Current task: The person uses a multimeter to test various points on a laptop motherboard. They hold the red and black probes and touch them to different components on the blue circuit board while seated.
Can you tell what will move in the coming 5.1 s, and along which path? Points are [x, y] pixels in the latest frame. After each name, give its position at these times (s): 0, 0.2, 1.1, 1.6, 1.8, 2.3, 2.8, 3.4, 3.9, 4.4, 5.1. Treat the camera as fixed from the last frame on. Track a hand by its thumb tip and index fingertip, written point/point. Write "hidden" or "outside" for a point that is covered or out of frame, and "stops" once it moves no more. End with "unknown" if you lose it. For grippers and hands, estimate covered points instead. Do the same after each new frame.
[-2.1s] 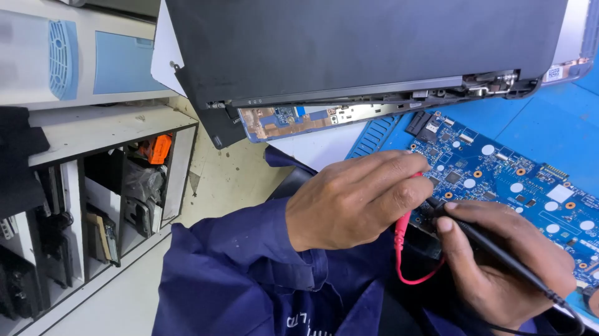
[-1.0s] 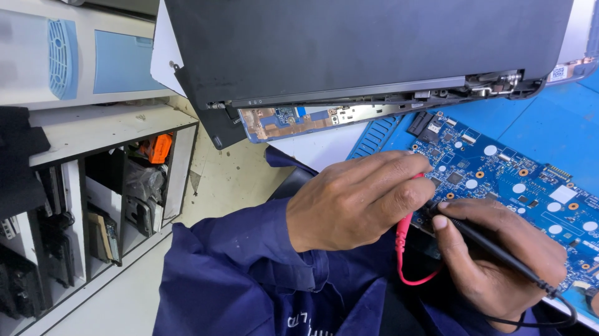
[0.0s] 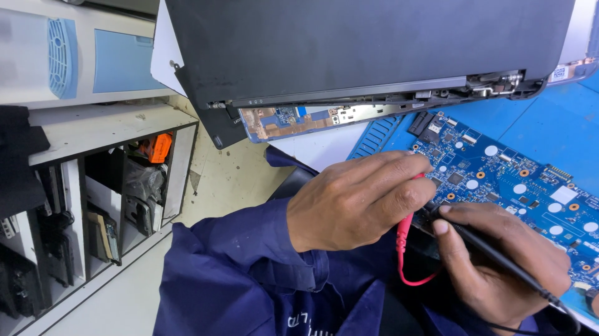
red multimeter probe: [406, 218] [407, 218] [407, 219] [407, 218] [408, 218] [407, 218] [406, 219] [394, 191] [396, 193] stops
black multimeter probe: [490, 252] [485, 246] [483, 243] [485, 243] [486, 243] [485, 243] [485, 243] [494, 235] [486, 231] stops
left hand: [417, 181]/[422, 190] [417, 182]/[422, 191] [421, 184]/[424, 192] [418, 184]/[424, 190] [420, 183]/[423, 190] [420, 184]/[422, 189] [420, 183]/[422, 191] [411, 174]/[418, 174] stops
right hand: [435, 217]/[446, 212] [429, 214]/[438, 207] [428, 212]/[438, 205] [430, 211]/[440, 207] [429, 212]/[439, 205] [427, 210]/[437, 206] [428, 211]/[439, 207] [444, 202]/[455, 194] [439, 200]/[449, 192] stops

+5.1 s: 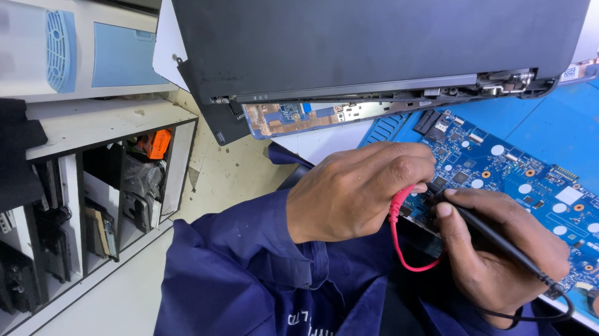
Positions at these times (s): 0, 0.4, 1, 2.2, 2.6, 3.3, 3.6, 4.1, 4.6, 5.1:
black multimeter probe: [490, 233] [487, 240] [486, 239] [546, 236] [525, 221] [516, 220] stops
left hand: [414, 175]/[426, 176] [418, 179]/[425, 178] [419, 179]/[426, 175] [424, 185]/[431, 179] [423, 184]/[431, 177] [426, 184]/[429, 179] stops
right hand: [442, 202]/[452, 194] [436, 208]/[448, 203] [438, 208]/[447, 204] [503, 202]/[505, 189] [491, 193]/[488, 182] [481, 186]/[481, 179] stops

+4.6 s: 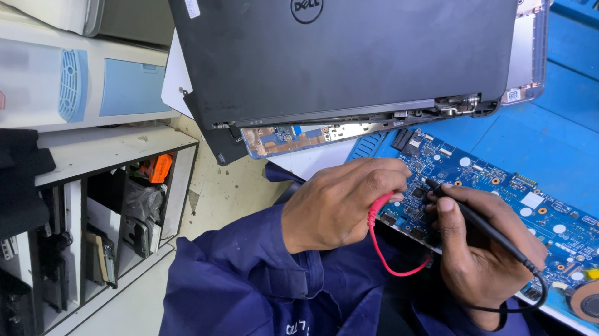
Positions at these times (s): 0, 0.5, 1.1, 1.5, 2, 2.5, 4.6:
red multimeter probe: [381, 201] [380, 201] [381, 201] [380, 202] [381, 202] [381, 202] [381, 217]
black multimeter probe: [481, 222] [482, 222] [481, 223] [482, 222] [484, 222] [483, 222] outside
left hand: [400, 191]/[402, 185] [401, 190]/[401, 187] [400, 191]/[401, 186] [399, 190]/[402, 186] [398, 188]/[400, 186] [397, 186]/[400, 186] [392, 218]/[396, 220]
right hand: [446, 193]/[449, 188] [449, 192]/[451, 187] [449, 192]/[449, 189] [449, 191]/[449, 188] [451, 192]/[451, 188] [451, 194]/[454, 189] outside

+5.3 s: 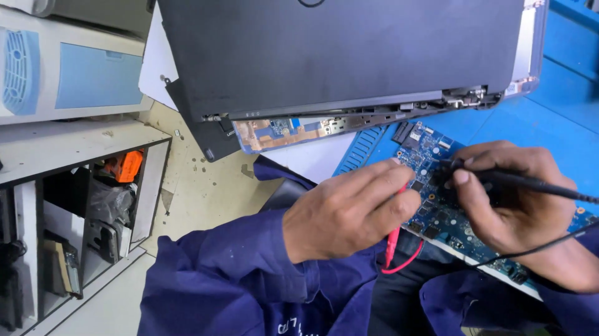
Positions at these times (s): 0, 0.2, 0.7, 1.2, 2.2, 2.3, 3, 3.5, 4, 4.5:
red multimeter probe: [395, 229] [397, 210] [393, 200] stops
black multimeter probe: [517, 181] [508, 198] [501, 201] [498, 195] [496, 198] [496, 198] [497, 192] stops
left hand: [408, 192]/[405, 201] [415, 198]/[405, 198] [408, 200]/[401, 196] stops
right hand: [461, 173]/[480, 161] [454, 189]/[460, 185] [448, 192]/[455, 191] [448, 187]/[454, 180] [445, 190]/[448, 188] [444, 191]/[446, 188] [453, 186]/[457, 176] [449, 186]/[453, 178] [451, 187]/[458, 170] [449, 186]/[455, 173]

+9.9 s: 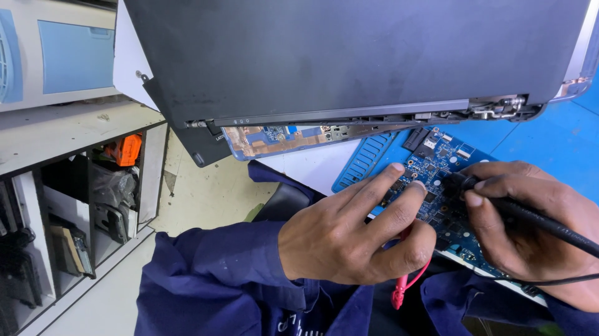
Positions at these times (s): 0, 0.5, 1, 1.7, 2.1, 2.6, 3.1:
right hand: [473, 204]/[484, 182] [472, 203]/[482, 182] [467, 199]/[464, 176] [460, 200]/[457, 176] [461, 200]/[460, 176] [460, 202]/[457, 177] [458, 206]/[454, 176]

